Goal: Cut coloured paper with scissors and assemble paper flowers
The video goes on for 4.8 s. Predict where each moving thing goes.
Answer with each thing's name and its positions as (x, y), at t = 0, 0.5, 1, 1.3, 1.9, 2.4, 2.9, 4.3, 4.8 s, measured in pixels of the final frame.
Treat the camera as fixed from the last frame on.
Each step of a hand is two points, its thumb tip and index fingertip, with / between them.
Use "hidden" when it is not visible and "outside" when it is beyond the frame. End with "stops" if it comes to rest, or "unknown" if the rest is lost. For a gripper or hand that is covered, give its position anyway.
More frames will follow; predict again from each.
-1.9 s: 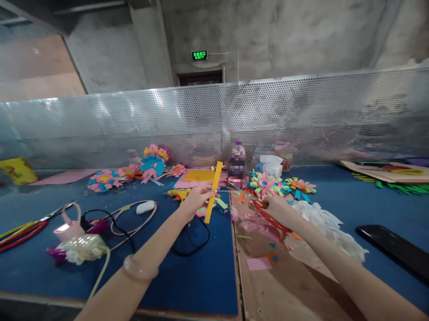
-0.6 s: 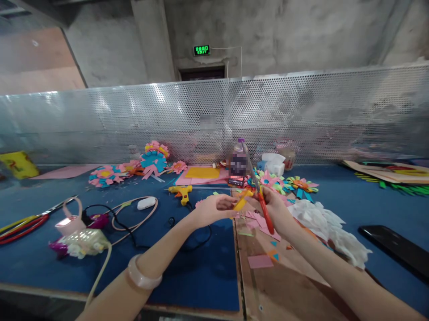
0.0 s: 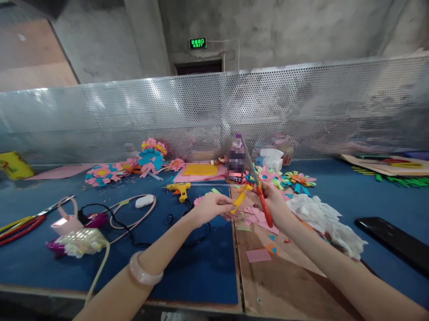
scissors with red and yellow handles: (259, 187) (260, 186) (254, 189) (253, 189) (257, 187) (266, 185) (262, 190) (250, 208) (249, 208)
yellow paper strip: (240, 199) (237, 195) (204, 183) (202, 182) (232, 209) (235, 212) (206, 182) (200, 180) (205, 184)
left hand: (239, 209)/(239, 209) (234, 204)/(235, 206) (203, 191)/(204, 194) (202, 190)/(203, 193) (230, 215)/(229, 219) (230, 220)/(231, 223) (203, 192)/(203, 195) (199, 188)/(199, 191) (203, 194)/(204, 196)
right hand: (246, 194)/(256, 194) (248, 190)/(255, 192) (259, 197)/(265, 191) (257, 198)/(262, 193) (244, 198)/(249, 191) (247, 195)/(251, 194) (250, 200)/(256, 205) (251, 207)/(252, 228) unknown

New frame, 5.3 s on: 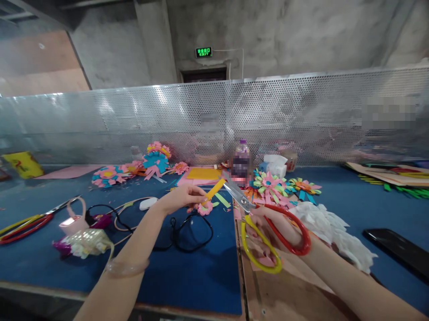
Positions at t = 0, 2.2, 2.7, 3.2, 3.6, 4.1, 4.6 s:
scissors with red and yellow handles: (253, 213) (267, 193) (281, 189) (279, 188) (276, 191) (271, 193) (276, 189)
yellow paper strip: (212, 192) hidden (157, 223) stops
yellow paper sheet: (203, 174) (203, 174) (203, 174) (204, 169) (215, 147) (240, 201) (251, 196)
left hand: (209, 201)/(209, 205) (189, 194)/(187, 198) unknown
right hand: (251, 217)/(260, 241) (257, 193)/(253, 204) (269, 186)/(266, 198) (269, 187)/(266, 199) (264, 191)/(262, 202) (255, 195)/(253, 196) (258, 195)/(262, 195)

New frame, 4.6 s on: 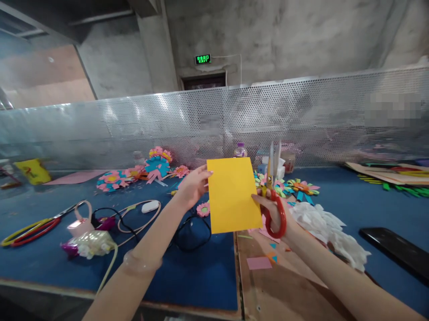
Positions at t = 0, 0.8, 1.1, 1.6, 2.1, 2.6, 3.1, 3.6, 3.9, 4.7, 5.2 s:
scissors with red and yellow handles: (270, 190) (263, 186) (264, 185) (268, 179) (274, 186) (258, 197) (249, 202) stops
yellow paper sheet: (233, 194) (222, 183) (216, 174) (221, 170) (208, 159) (194, 152) (192, 150) (199, 152) (200, 152) stops
left hand: (216, 176)/(219, 166) (209, 182)/(209, 173) (202, 175)/(207, 171) (210, 170)/(211, 164) (202, 164)/(195, 157) (187, 161)/(183, 162) (189, 162)/(184, 161) (195, 163)/(190, 165) stops
right hand: (253, 196)/(258, 196) (258, 192)/(258, 189) (260, 193)/(263, 187) (272, 185)/(267, 191) (271, 190)/(255, 188) (252, 209)/(250, 202) (241, 208)/(243, 209) (244, 210)/(246, 212) (246, 210)/(246, 213) (244, 211)/(243, 211) (244, 210)/(243, 211)

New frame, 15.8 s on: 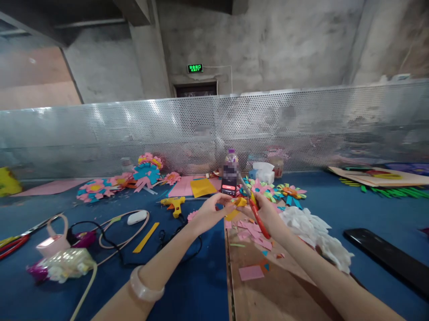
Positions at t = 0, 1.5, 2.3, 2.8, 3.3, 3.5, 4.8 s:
scissors with red and yellow handles: (253, 202) (262, 193) (261, 193) (268, 191) (268, 191) (266, 191) (250, 204)
yellow paper strip: (236, 207) (240, 204) (241, 205) (240, 211) (242, 213) (236, 205) (205, 192)
left hand: (234, 205)/(234, 200) (241, 220)/(241, 209) (241, 220)/(240, 210) (242, 224)/(241, 215) (237, 229)/(238, 219) (229, 219)/(230, 212) (200, 204)/(202, 190)
right hand: (239, 208)/(248, 204) (245, 202)/(253, 200) (245, 202)/(255, 201) (250, 195)/(257, 201) (252, 197)/(258, 199) (254, 193)/(256, 203) (250, 211)/(258, 203)

